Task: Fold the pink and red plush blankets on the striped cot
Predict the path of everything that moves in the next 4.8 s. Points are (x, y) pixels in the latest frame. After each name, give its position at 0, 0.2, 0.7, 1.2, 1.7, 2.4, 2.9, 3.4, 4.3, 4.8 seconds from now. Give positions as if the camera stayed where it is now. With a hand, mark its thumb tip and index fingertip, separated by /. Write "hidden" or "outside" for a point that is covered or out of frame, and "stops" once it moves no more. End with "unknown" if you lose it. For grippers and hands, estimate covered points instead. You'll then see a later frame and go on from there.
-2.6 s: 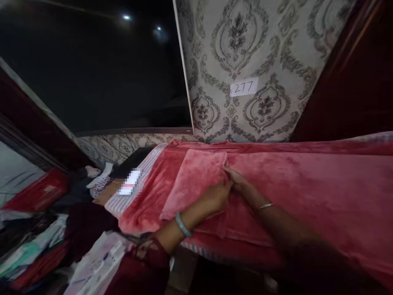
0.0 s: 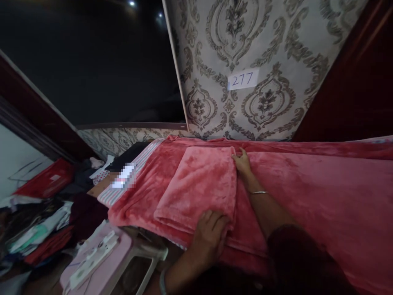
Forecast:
pink plush blanket: (295, 193) (290, 194) (282, 195) (279, 192) (280, 190) (296, 198) (293, 197) (294, 197) (264, 187) (239, 186)
left hand: (224, 228)/(233, 222) (235, 238)/(238, 230) (191, 206)/(196, 195) (195, 201)/(191, 185) (190, 171)/(184, 163) (191, 170)/(186, 162) (201, 156)/(197, 149) (202, 158)/(199, 151) (195, 157)/(191, 153) (203, 160)/(197, 155)

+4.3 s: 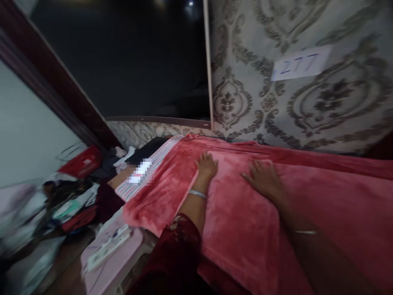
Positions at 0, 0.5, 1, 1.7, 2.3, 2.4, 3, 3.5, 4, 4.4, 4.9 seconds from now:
pink plush blanket: (313, 215) (272, 205) (278, 213) (287, 225) (371, 278) (382, 292) outside outside outside (388, 266) (380, 261)
left hand: (216, 160)/(211, 154) (226, 164)/(219, 157) (228, 169)/(223, 160) (216, 196)/(211, 179) (206, 214)/(205, 195) (209, 222)/(209, 201) (184, 216)/(188, 202) (244, 264)/(244, 234) (207, 232)/(214, 218) (239, 213)/(236, 191) (234, 214)/(231, 193)

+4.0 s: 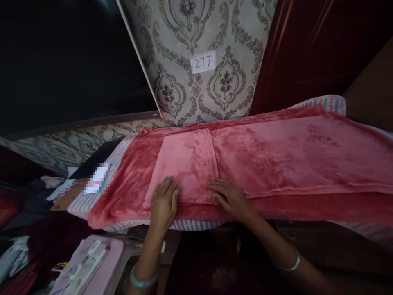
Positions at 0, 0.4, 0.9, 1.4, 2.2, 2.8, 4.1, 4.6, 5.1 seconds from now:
pink plush blanket: (258, 157) (255, 158) (253, 158) (246, 157) (245, 159) (247, 160) (253, 160) stops
left hand: (175, 190)/(179, 181) (195, 170)/(191, 158) (192, 173)/(188, 161) (184, 144)/(181, 138) (167, 145)/(163, 144) (166, 145)/(164, 147) (166, 147)/(161, 153) (163, 149)/(161, 152) (162, 153)/(157, 157)
right hand: (213, 190)/(205, 184) (198, 166)/(194, 154) (199, 168)/(195, 159) (194, 141)/(194, 134) (195, 143)/(197, 137) (196, 142)/(197, 137) (203, 136)/(205, 129) stops

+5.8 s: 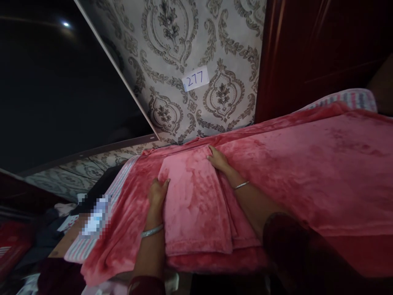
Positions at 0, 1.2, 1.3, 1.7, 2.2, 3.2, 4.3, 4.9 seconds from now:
pink plush blanket: (270, 180) (268, 179) (269, 178) (270, 177) (267, 179) (268, 181) (259, 175) (206, 193)
left hand: (167, 180)/(159, 182) (161, 196)/(155, 195) (161, 200)/(155, 199) (160, 208)/(152, 204) (163, 196)/(154, 185) (182, 166)/(176, 160) (172, 177)/(166, 171) (146, 251)/(152, 233)
right hand: (208, 156)/(208, 146) (195, 166)/(199, 156) (196, 165)/(199, 156) unknown

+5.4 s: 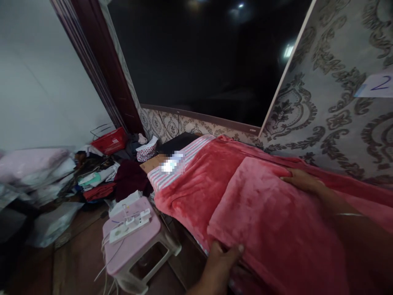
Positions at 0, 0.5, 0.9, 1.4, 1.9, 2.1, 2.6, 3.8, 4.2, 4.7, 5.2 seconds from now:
pink plush blanket: (313, 225) (307, 211) (290, 224) (317, 242) (364, 255) (365, 260) outside (349, 245) (364, 252) (366, 247) (365, 249)
left hand: (241, 243)/(236, 231) (214, 220)/(212, 214) (195, 208)/(190, 202) (200, 218)/(198, 205) (256, 252)/(261, 226) (254, 247)/(259, 224) (249, 235)/(253, 216) (366, 249)/(363, 225) outside outside outside
right hand: (280, 176)/(276, 176) (279, 150)/(279, 151) (247, 164)/(247, 161) (259, 173)/(260, 164) (252, 174)/(255, 165) (252, 173)/(254, 164) (271, 198)/(269, 182) unknown

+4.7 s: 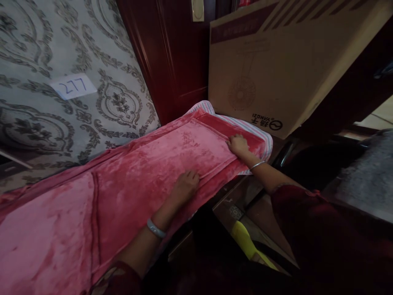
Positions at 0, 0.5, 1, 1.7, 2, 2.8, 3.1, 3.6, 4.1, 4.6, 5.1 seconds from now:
pink plush blanket: (144, 182) (145, 183) (145, 181) (140, 186) (139, 190) (142, 193) (143, 188) (145, 188) (145, 184) (147, 185) (133, 200)
left hand: (195, 181)/(198, 180) (197, 183)/(200, 183) (163, 211)/(170, 202) (149, 234)/(150, 217) (142, 219)/(145, 205) (173, 203)/(171, 187) (172, 210)/(174, 194) (149, 174)/(145, 165) (148, 173)/(144, 165) (145, 173)/(147, 166) (123, 168)/(132, 166)
right hand: (227, 141)/(229, 140) (233, 139)/(233, 140) (235, 142)/(238, 142) (213, 158)/(212, 148) (201, 159)/(200, 151) (172, 173)/(167, 161) (172, 178)/(168, 167) (191, 152)/(190, 144) (215, 137)/(218, 136) (219, 139)/(220, 139) (162, 161)/(158, 157)

